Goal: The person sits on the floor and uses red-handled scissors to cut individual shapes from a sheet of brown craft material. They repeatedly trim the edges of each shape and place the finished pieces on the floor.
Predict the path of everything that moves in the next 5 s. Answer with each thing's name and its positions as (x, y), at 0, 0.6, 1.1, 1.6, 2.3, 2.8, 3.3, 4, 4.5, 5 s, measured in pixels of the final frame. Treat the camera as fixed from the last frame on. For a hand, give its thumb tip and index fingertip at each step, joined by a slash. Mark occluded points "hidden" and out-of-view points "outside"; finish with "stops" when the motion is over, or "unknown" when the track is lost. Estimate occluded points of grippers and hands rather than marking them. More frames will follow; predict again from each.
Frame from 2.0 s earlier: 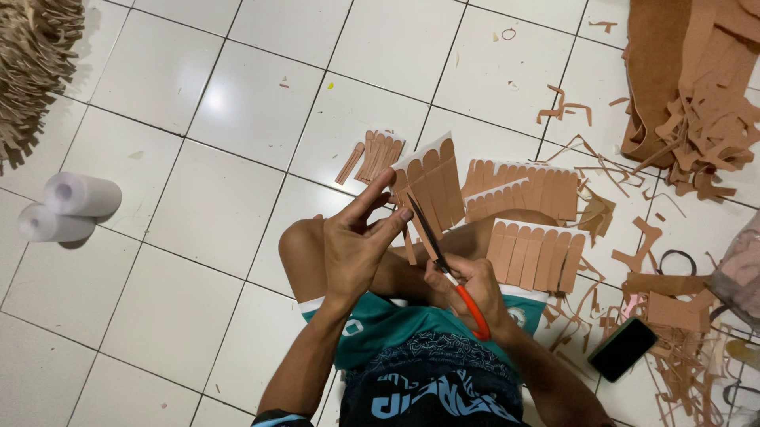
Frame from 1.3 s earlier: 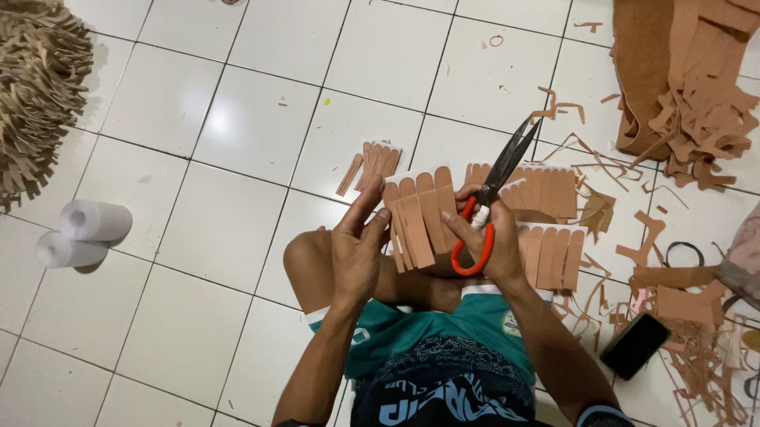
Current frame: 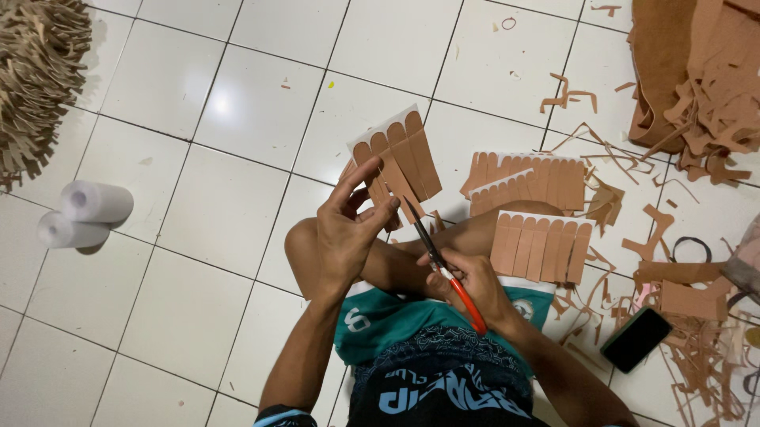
brown scalloped craft sheet: (395, 164) (401, 164) (412, 178) (415, 185) (429, 195) (389, 162) (391, 166) (399, 165) (410, 174) (415, 184)
left hand: (396, 203)/(378, 161) (400, 203)/(382, 159) (409, 208)/(386, 160) (407, 214)/(381, 164) (419, 221)/(400, 176) (389, 181)/(354, 138) (395, 193)/(358, 143) (402, 194)/(367, 143) (414, 209)/(385, 157) (413, 211)/(387, 164)

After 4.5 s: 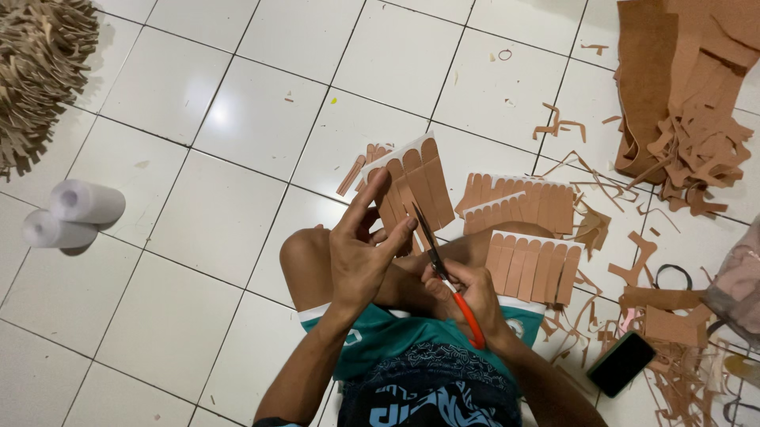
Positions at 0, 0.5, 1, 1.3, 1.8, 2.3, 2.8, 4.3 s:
brown scalloped craft sheet: (410, 190) (414, 200) (422, 209) (392, 185) (378, 178) (387, 180) (392, 183) (408, 209)
left hand: (412, 224)/(386, 172) (411, 226)/(387, 179) (419, 235)/(396, 186) (391, 199)/(359, 159) (390, 205)/(360, 159) (400, 209)/(370, 162) (404, 214)/(376, 167) (416, 234)/(394, 184)

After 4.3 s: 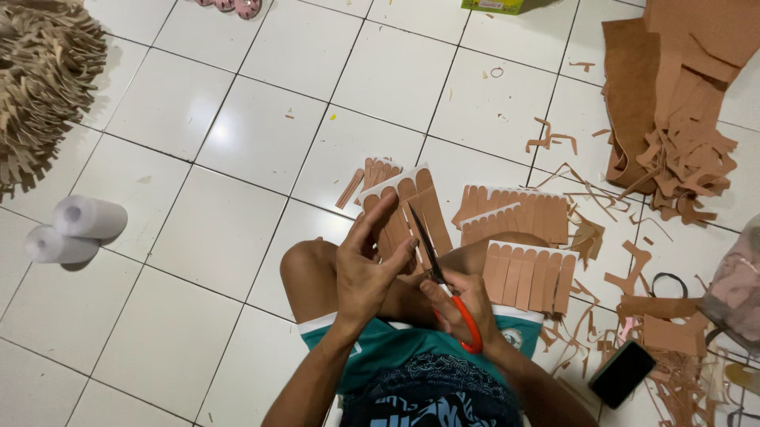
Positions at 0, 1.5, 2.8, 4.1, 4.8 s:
brown scalloped craft sheet: (406, 219) (386, 195) (409, 220) (374, 201) (379, 204)
left hand: (414, 244)/(392, 195) (406, 221)/(379, 179) (427, 248)/(406, 203) (401, 223)/(374, 183) (404, 221)/(382, 182)

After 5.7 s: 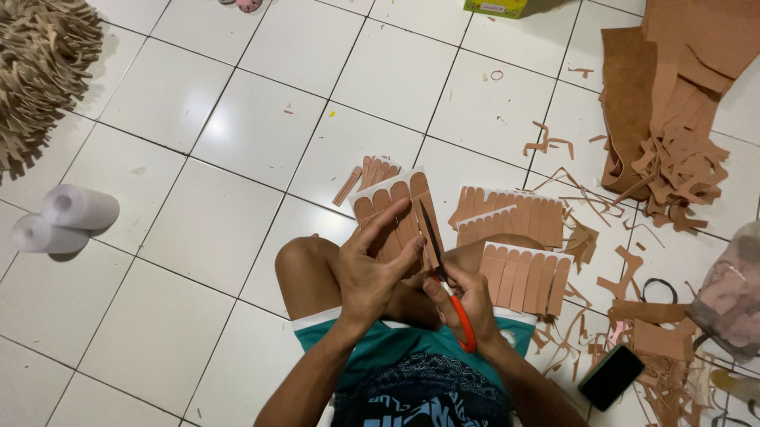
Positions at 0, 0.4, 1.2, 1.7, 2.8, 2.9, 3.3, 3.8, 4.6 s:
red-handled scissors: (443, 276) (441, 285) (434, 277) (439, 278) (445, 276) (445, 276) (454, 284) (476, 314) (495, 334)
brown scalloped craft sheet: (398, 222) (371, 203) (367, 202) (372, 202) (391, 221) (391, 221) (390, 190) stops
brown scalloped craft sheet: (525, 280) (525, 280) (525, 280) (525, 280) (525, 280) (525, 280) (525, 280) (525, 280) (502, 267)
left hand: (420, 242)/(405, 201) (401, 213)/(377, 184) (402, 219)/(371, 180) (408, 220)/(378, 180) (427, 245)/(399, 201) (426, 245)/(398, 202) (416, 204)/(391, 166) (399, 230)/(381, 201) (486, 249)/(488, 240)
right hand: (428, 283)/(427, 288) (429, 297)/(425, 294) (418, 291)/(420, 283) (423, 285)/(429, 291) (431, 283)/(426, 283) (431, 284)/(426, 285) (446, 288)/(438, 292) (464, 307)/(456, 319) (483, 319)/(475, 335)

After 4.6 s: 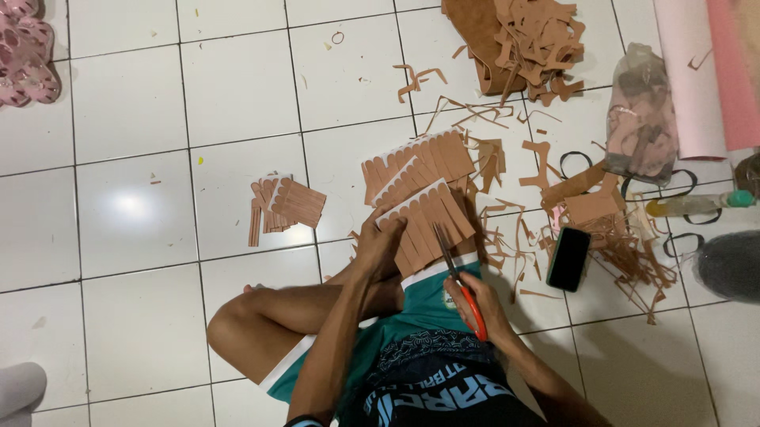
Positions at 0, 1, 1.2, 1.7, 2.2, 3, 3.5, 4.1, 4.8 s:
red-handled scissors: (456, 280) (435, 266) (437, 269) (413, 215) (384, 285) (383, 276) (394, 272) (387, 277) (387, 274)
brown scalloped craft sheet: (424, 228) (403, 258) (403, 261) (382, 249) (285, 207) (295, 216) (301, 219) (319, 229) (332, 232)
left hand: (409, 213)/(409, 202) (399, 239)/(401, 219) (403, 244)/(404, 225) (359, 254)/(350, 230) (291, 230)/(264, 201) (316, 249)/(282, 208) (322, 251)/(289, 207) (327, 254)/(294, 216) (336, 259)/(305, 220)
right hand: (438, 275)/(442, 289) (417, 262)/(423, 279) (422, 260)/(430, 287) (383, 231)/(393, 217) (372, 297)/(366, 282) (375, 293)/(371, 278) (381, 285)/(392, 283) (374, 291)/(381, 290) (375, 288)/(382, 291)

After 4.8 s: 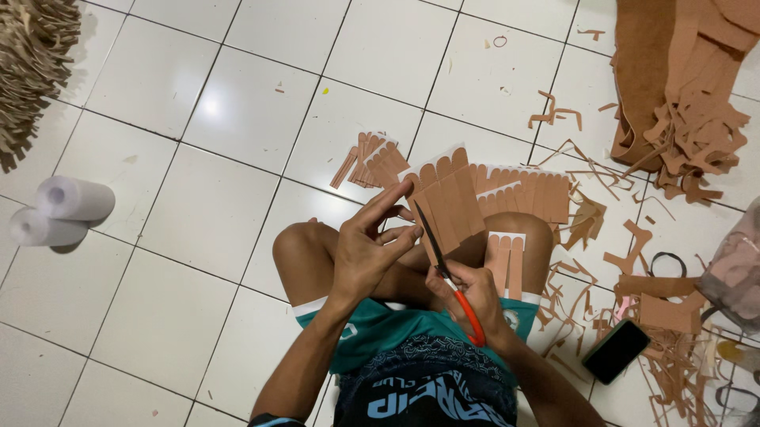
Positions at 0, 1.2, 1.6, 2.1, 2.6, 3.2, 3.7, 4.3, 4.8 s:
red-handled scissors: (445, 272) (437, 277) (440, 279) (440, 274) (442, 273) (444, 282) (427, 270) (433, 270) (433, 273)
brown scalloped craft sheet: (445, 204) (409, 178) (411, 179) (423, 191) (433, 200) (381, 165) (392, 170) (397, 171) (390, 179)
left hand: (417, 232)/(408, 183) (399, 209)/(375, 159) (403, 212)/(377, 160) (408, 224)/(387, 172) (417, 232)/(399, 182) (377, 186)/(356, 153) (390, 207)/(360, 160) (397, 210)/(366, 164) (393, 207)/(368, 163)
right hand: (430, 278)/(430, 286) (423, 284)/(421, 277) (425, 283)/(426, 290) (424, 281)/(426, 284) (427, 280)/(425, 283) (431, 291)/(429, 286) (416, 282)/(413, 273) (419, 278)/(417, 276) (419, 281)/(422, 283)

